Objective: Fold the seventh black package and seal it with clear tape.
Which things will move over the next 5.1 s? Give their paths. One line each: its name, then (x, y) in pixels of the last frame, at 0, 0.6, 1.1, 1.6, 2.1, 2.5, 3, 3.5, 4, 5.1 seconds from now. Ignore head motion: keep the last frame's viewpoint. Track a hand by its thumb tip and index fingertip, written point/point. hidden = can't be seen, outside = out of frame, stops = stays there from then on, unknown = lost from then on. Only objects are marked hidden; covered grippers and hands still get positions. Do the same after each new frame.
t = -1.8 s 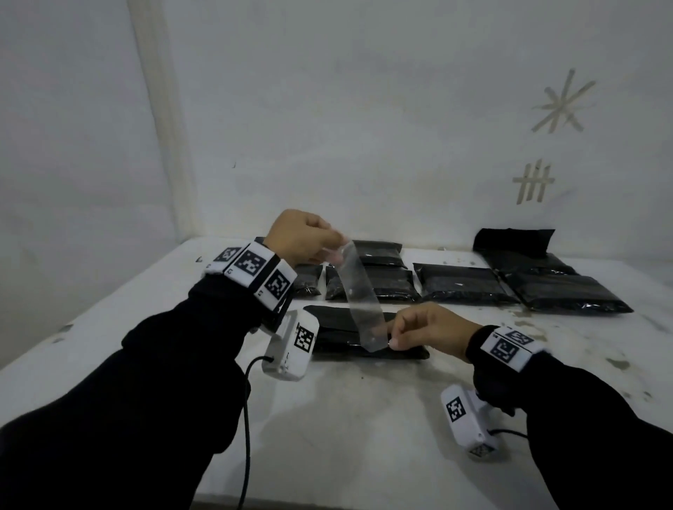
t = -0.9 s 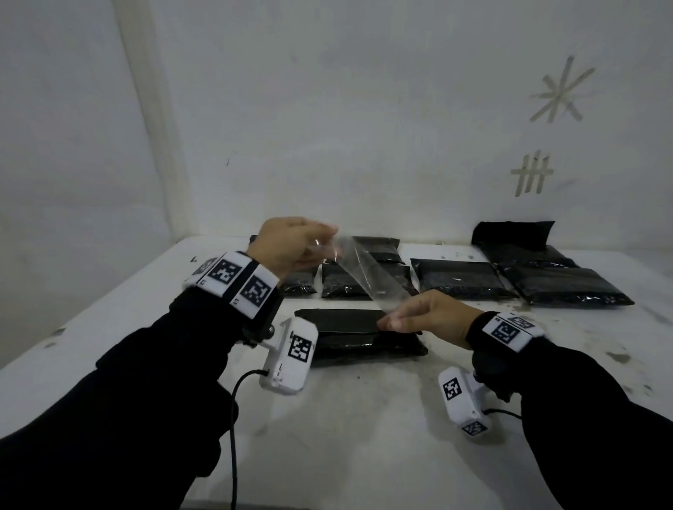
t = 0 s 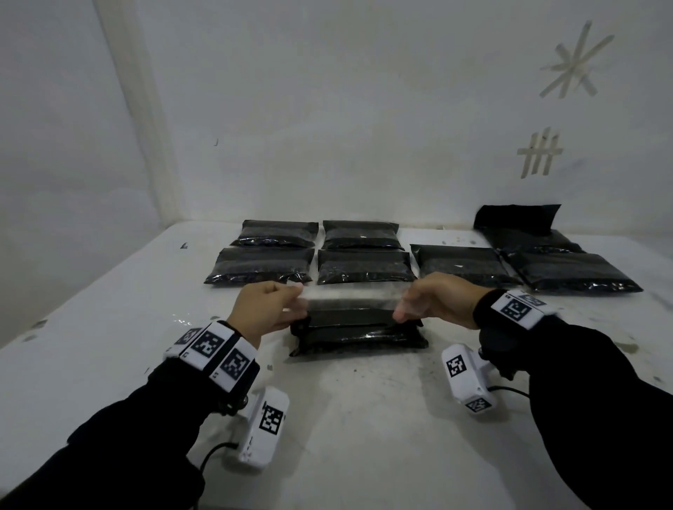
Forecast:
clear tape strip: (352, 295) (352, 301) (357, 305) (356, 311) (352, 305) (351, 304) (351, 306) (350, 309) (352, 319) (358, 312)
black plastic package: (357, 329) (357, 329) (357, 329) (356, 335) (354, 336) (352, 338) (353, 339) (351, 343) (351, 344) (361, 330)
left hand: (303, 284)/(303, 290) (302, 287)/(301, 296) (308, 293)/(303, 302) (302, 302)/(293, 308) (300, 295)/(291, 306) (299, 294)/(292, 309) (297, 297)/(288, 310) (295, 301)/(288, 315) (299, 314)/(292, 327) (309, 302)/(303, 313)
right hand: (404, 299)/(397, 318) (403, 310)/(392, 313) (406, 305)/(412, 306) (408, 310)/(409, 315) (410, 303)/(419, 303) (407, 305)/(420, 305) (411, 310)/(427, 306) (411, 305)/(422, 302) (413, 307)/(416, 313) (412, 303)/(409, 310)

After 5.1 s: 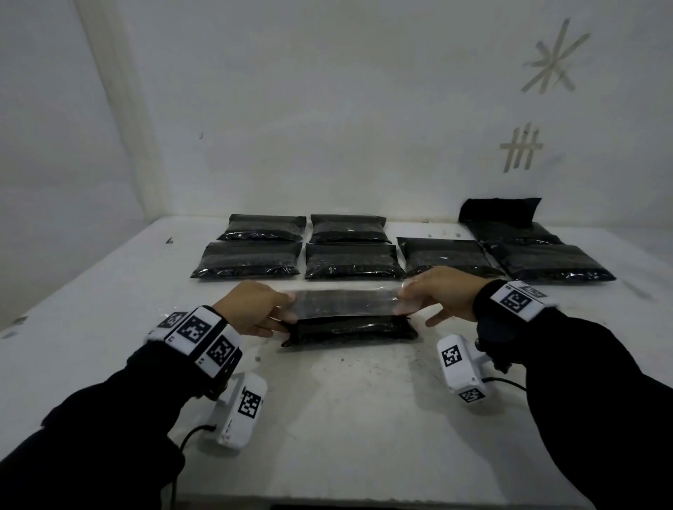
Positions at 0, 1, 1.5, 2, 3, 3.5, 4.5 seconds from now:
clear tape strip: (345, 303) (343, 315) (346, 318) (349, 320) (347, 320) (348, 316) (357, 303)
black plastic package: (348, 321) (348, 320) (347, 318) (350, 319) (348, 319) (348, 318) (354, 299)
left hand: (297, 293)/(291, 305) (297, 314)/(291, 323) (299, 317)/(289, 323) (298, 315)/(286, 311) (296, 330)/(290, 310) (296, 324)/(295, 325) (365, 338)/(332, 284)
right hand: (398, 293)/(395, 301) (394, 312)/(406, 314) (394, 316)/(407, 317) (394, 316)/(421, 304) (397, 324)/(399, 311) (401, 323)/(402, 312) (369, 334)/(376, 286)

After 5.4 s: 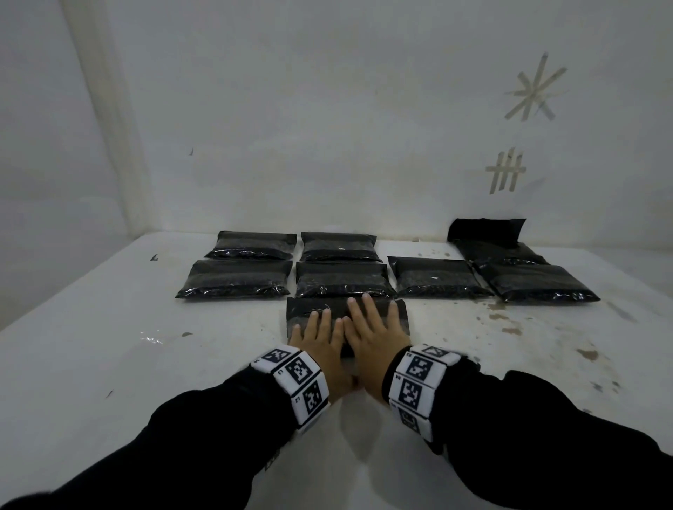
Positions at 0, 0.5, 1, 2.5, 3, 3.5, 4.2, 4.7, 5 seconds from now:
left hand: (361, 371)/(339, 313) (366, 382)/(335, 312) (366, 387)/(333, 314) (323, 357)/(299, 309) (305, 355)/(289, 310) (299, 361)/(287, 314) (301, 364)/(290, 316) (322, 364)/(296, 306) (335, 369)/(314, 313)
right hand: (347, 366)/(344, 313) (348, 383)/(343, 316) (369, 367)/(356, 314) (393, 358)/(388, 312) (402, 362)/(396, 313) (415, 375)/(406, 322) (414, 379)/(400, 323) (394, 356)/(395, 308) (383, 369)/(378, 318)

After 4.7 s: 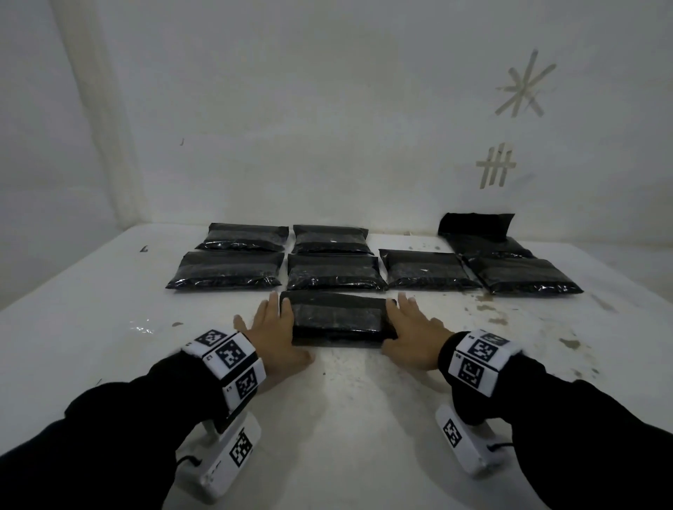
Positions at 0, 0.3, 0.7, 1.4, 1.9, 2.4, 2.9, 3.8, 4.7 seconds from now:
clear tape strip: (338, 319) (338, 319) (338, 319) (338, 319) (338, 319) (338, 319) (338, 319) (339, 322) (406, 236)
black plastic package: (338, 319) (338, 319) (338, 319) (338, 319) (338, 319) (338, 319) (338, 319) (339, 320) (409, 230)
left hand: (312, 353)/(287, 297) (326, 358)/(306, 303) (339, 361)/(313, 305) (350, 361)/(331, 304) (357, 368)/(332, 306) (358, 377)/(327, 306) (347, 376)/(317, 306) (292, 324)/(306, 315) (379, 237)/(375, 225)
right hand: (383, 345)/(386, 299) (373, 358)/(369, 309) (366, 344)/(357, 310) (346, 357)/(338, 306) (340, 370)/(333, 307) (360, 355)/(350, 306) (374, 356)/(353, 305) (377, 332)/(375, 315) (441, 252)/(439, 232)

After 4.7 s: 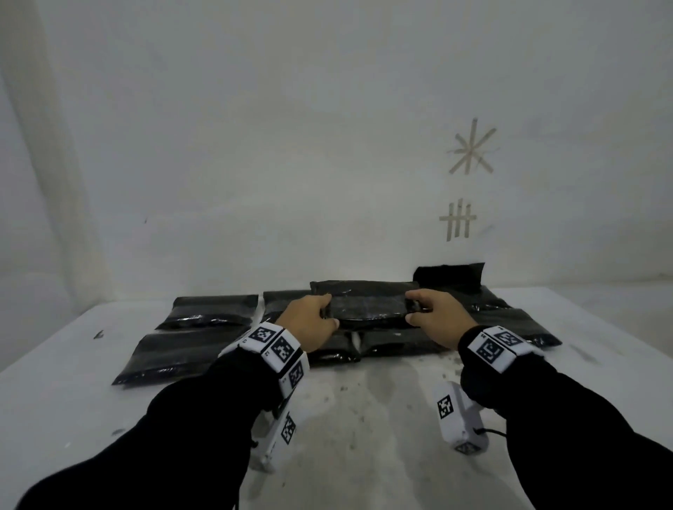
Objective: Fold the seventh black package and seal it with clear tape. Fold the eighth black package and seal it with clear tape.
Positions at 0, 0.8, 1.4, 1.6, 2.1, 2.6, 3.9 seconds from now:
black plastic package: (366, 305) (385, 292) (378, 298) stops
black plastic package: (456, 284) (456, 284) (456, 284) (452, 287) (449, 289) (447, 255) (332, 407)
left hand: (338, 312)/(335, 298) (371, 299)/(359, 302) (404, 286)/(392, 281) (441, 286)/(435, 287) (459, 295)/(442, 298) (451, 280)/(444, 270) (288, 432)/(275, 437)
right hand: (407, 319)/(404, 296) (408, 295)/(404, 294) (451, 282)/(446, 282) (476, 290)/(477, 292) (479, 289)/(483, 292) (478, 275)/(477, 262) (377, 424)/(374, 403)

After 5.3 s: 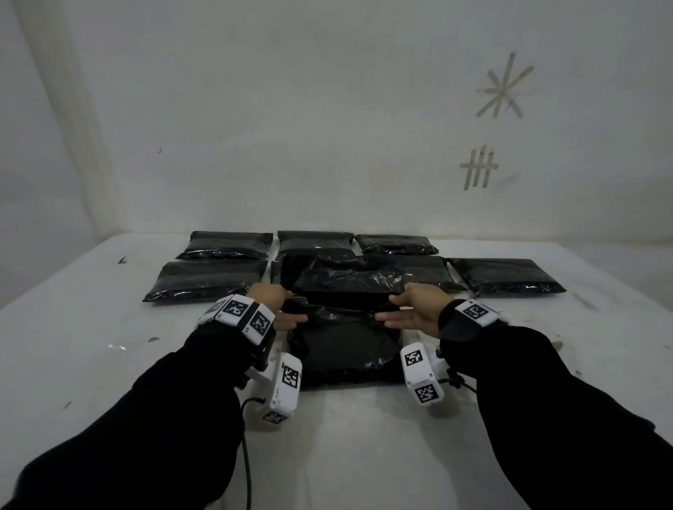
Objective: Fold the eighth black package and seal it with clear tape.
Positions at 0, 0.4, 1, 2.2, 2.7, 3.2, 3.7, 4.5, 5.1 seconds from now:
black plastic package: (345, 324) (347, 325) (347, 323) (349, 323) (349, 323) (349, 327) (351, 333) (357, 362) (360, 367)
right hand: (392, 304)/(393, 283) (386, 289)/(385, 288) (393, 282)/(385, 284) (400, 269)/(389, 275) (405, 270)/(391, 275) (403, 281)/(398, 286) (403, 289)/(412, 299) (407, 337)/(410, 329) (419, 360)/(418, 349)

